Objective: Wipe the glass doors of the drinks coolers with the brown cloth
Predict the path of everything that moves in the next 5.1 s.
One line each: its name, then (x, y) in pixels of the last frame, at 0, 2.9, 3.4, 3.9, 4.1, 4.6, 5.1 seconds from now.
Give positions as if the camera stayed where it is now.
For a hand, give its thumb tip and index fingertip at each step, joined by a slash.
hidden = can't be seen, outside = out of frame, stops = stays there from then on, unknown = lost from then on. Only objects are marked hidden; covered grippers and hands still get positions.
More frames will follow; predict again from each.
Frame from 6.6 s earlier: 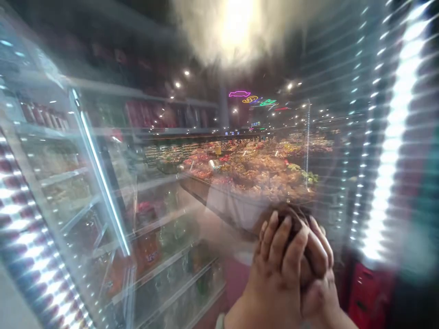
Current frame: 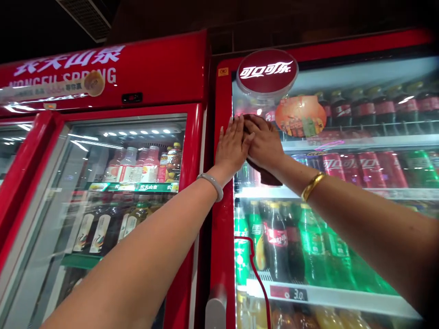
brown cloth: (257, 144) hidden hidden (374, 151) (406, 135) (423, 129) (421, 132)

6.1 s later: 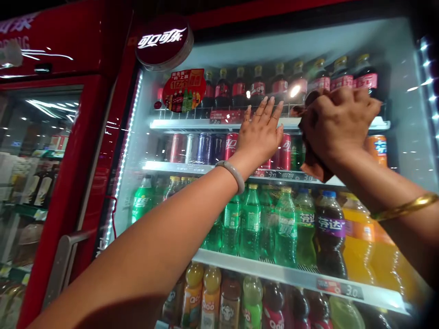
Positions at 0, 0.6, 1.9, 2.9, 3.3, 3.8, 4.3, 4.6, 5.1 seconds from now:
brown cloth: (318, 133) (326, 133) (378, 154) (334, 176) (323, 172) (291, 182) (266, 185) (252, 163) (213, 168)
left hand: (276, 129)/(281, 102) (305, 140)/(304, 115) (318, 164)/(310, 133) (307, 184)/(305, 151) (271, 170)/(270, 141) (261, 174)/(268, 148) (234, 182)/(240, 154) (213, 181)/(220, 157) (182, 172)/(186, 149)
right hand: (306, 108)/(305, 108) (316, 112)/(317, 112) (361, 141)/(361, 136) (319, 160)/(316, 156) (304, 158)/(303, 155) (275, 167)/(274, 158) (252, 173)/(254, 169) (238, 155)/(244, 153) (201, 159)/(205, 156)

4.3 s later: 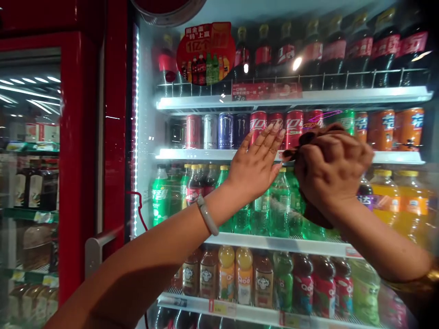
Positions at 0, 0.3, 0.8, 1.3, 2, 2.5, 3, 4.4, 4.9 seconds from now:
brown cloth: (319, 164) (299, 143) (257, 151) (226, 169) (211, 224) (219, 239) (224, 249) (245, 277) (255, 279)
left hand: (278, 164)/(285, 133) (254, 165)/(260, 137) (215, 157)/(217, 131) (200, 177)/(202, 151) (182, 224)/(175, 200) (182, 229)/(175, 204) (186, 234)/(177, 211) (208, 280)/(204, 257) (213, 278)/(212, 256)
right hand: (300, 153)/(300, 149) (283, 134)/(286, 131) (240, 141)/(242, 138) (211, 162)/(209, 158) (202, 220)/(197, 215) (216, 232)/(208, 229) (220, 244)/(214, 239) (236, 281)/(229, 287) (250, 285)/(246, 293)

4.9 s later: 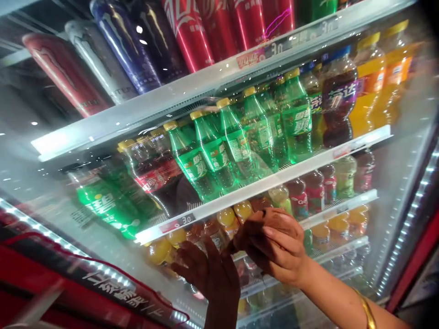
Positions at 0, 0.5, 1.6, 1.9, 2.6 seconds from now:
brown cloth: (259, 233) (279, 227) (344, 183) (369, 192) (352, 178)
left hand: (218, 251)/(204, 240) (241, 242)/(218, 237) (306, 226)/(305, 204) (303, 226)/(308, 204) (310, 227)/(315, 206)
right hand: (257, 242)/(255, 252) (271, 227)/(272, 233) (325, 207)/(329, 207) (345, 207)/(349, 199) (335, 196)/(338, 187)

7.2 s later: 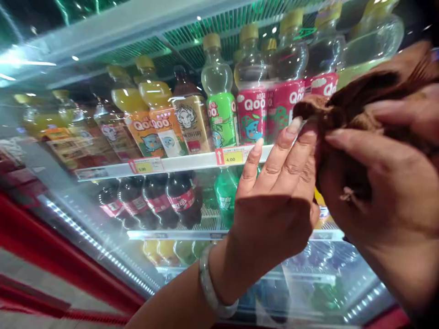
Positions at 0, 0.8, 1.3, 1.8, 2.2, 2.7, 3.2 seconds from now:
brown cloth: hidden hidden (385, 194) (316, 220) (296, 207) (259, 180) (257, 177)
left hand: (313, 188)/(321, 144) (306, 192)/(316, 146) (310, 210)/(306, 162) (301, 235)/(288, 155) (281, 191)/(336, 147) (258, 192)/(261, 164) (253, 191)/(254, 164)

